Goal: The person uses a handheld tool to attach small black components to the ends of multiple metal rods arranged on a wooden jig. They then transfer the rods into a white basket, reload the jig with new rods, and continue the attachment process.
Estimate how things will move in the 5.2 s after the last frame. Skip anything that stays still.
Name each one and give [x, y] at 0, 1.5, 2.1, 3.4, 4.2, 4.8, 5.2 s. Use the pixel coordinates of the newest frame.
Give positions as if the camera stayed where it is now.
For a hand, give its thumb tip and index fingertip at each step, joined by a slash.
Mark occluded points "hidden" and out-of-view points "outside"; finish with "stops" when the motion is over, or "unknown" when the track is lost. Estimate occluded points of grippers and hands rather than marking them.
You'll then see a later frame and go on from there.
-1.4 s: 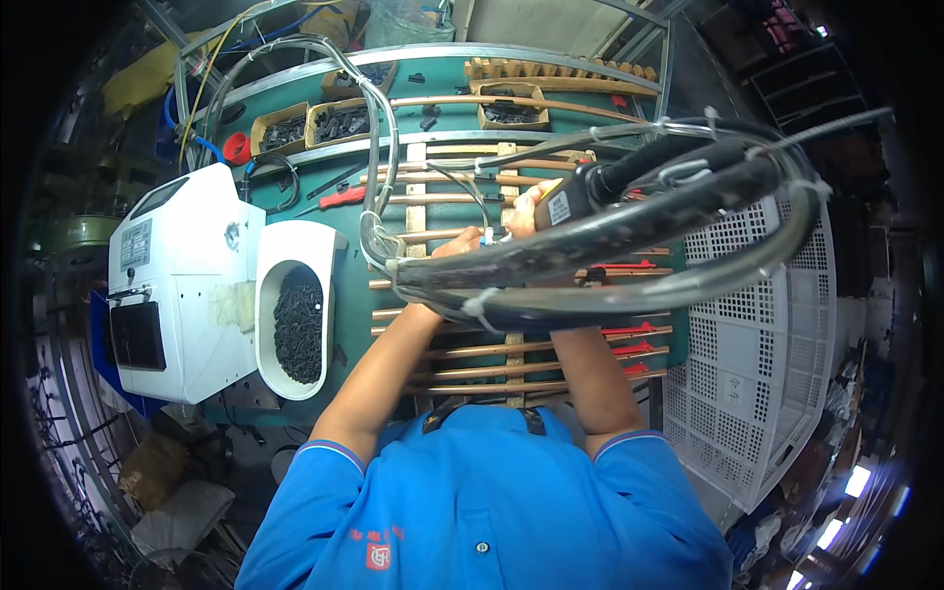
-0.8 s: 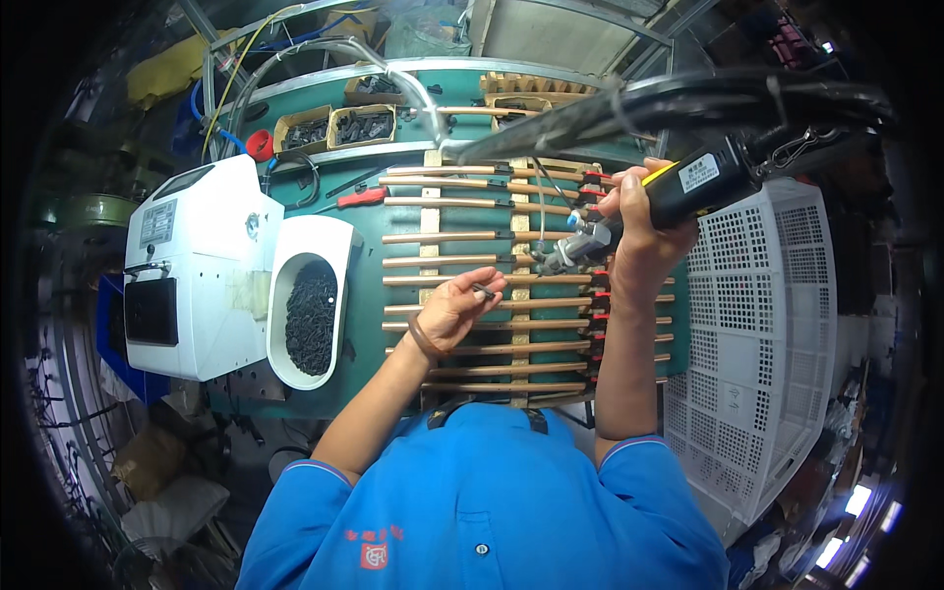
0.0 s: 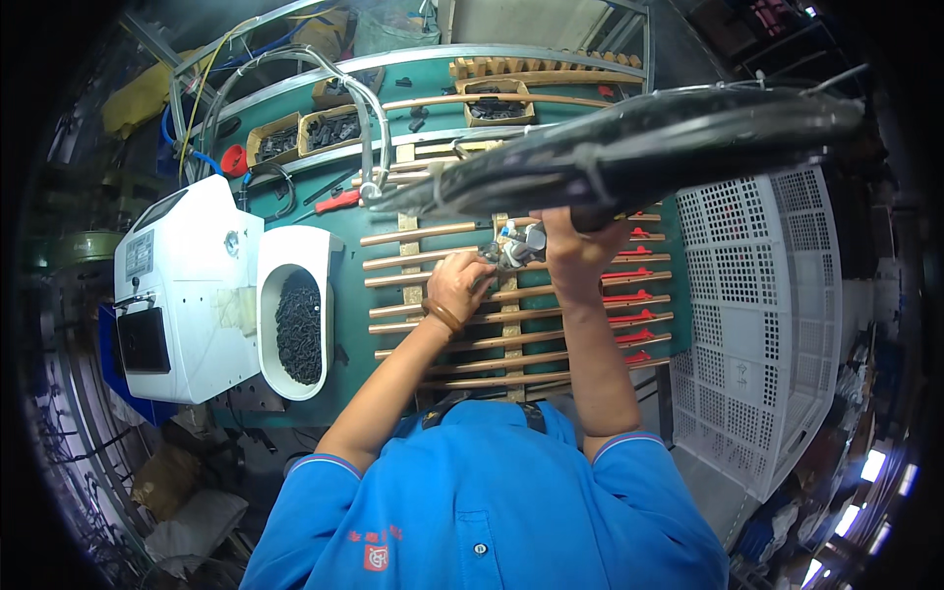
black electric screwdriver with hoses: [605, 206] [584, 204] [564, 194] [635, 112] [658, 106] [667, 132] [655, 130]
left hand: [491, 280]/[488, 271] [486, 277]/[478, 248] [484, 275]/[473, 245] [481, 271]/[483, 267] [333, 136]/[326, 126] [337, 135]/[333, 125] [319, 115]/[313, 115]
right hand: [545, 190]/[573, 165] [492, 236]/[512, 214] [507, 226]/[514, 205] [596, 98]/[608, 83] [611, 98]/[623, 75] [619, 118]/[638, 96] [610, 119]/[622, 98]

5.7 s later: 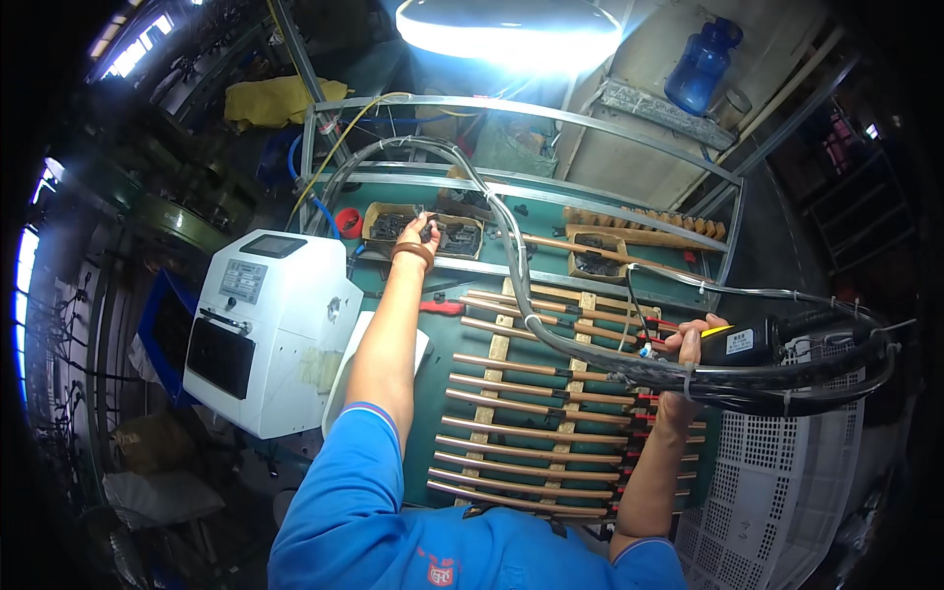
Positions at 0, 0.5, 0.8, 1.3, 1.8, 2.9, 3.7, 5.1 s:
black electric screwdriver with hoses: [723, 347] [705, 372] [710, 370] [697, 378] [694, 394] [651, 428] [634, 442] [705, 430]
handful of black plastic clips: [428, 229] [485, 393] [490, 439] [499, 453] [524, 432] hidden hidden hidden
left hand: [424, 213]/[425, 213] [484, 368]/[497, 365] [494, 417]/[514, 418] [510, 438]/[526, 436] [530, 439]/[529, 426] [549, 438]/[535, 431] [552, 437]/[543, 423] [537, 412]/[535, 404]
right hand: [693, 331]/[707, 314] [677, 350]/[696, 335] [676, 355]/[696, 338] [664, 367]/[685, 350] [656, 382]/[677, 364] [613, 406]/[641, 389] [607, 414]/[619, 422] [665, 417]/[690, 400]

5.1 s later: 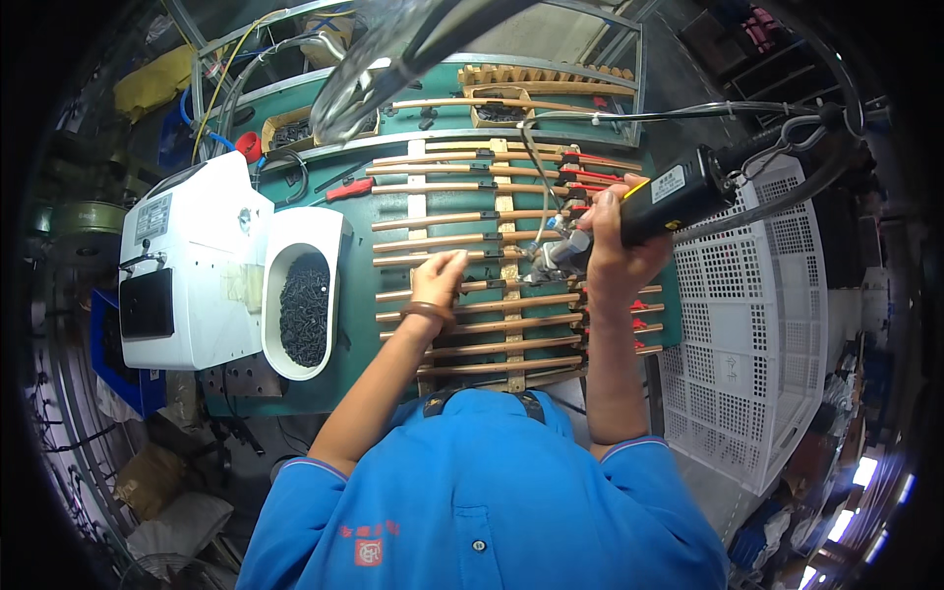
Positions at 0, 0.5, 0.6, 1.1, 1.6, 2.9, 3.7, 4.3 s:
black electric screwdriver with hoses: [652, 204] [646, 227] [648, 230] [645, 216] [639, 214] [632, 211] [631, 219] [649, 232]
handful of black plastic clips: hidden [464, 335] [467, 340] [457, 357] [469, 330] hidden hidden hidden
left hand: [470, 261]/[467, 257] [466, 309]/[482, 310] [465, 311]/[477, 317] [466, 330]/[476, 322] [484, 304]/[483, 302] [483, 306]/[474, 297] [482, 312]/[478, 301] [476, 310]/[476, 298]
right hand: [601, 197]/[624, 176] [595, 221]/[614, 204] [592, 224]/[614, 205] [598, 212]/[619, 191] [588, 210]/[607, 189] [578, 208]/[597, 185] [574, 216]/[594, 195] [591, 223]/[613, 201]

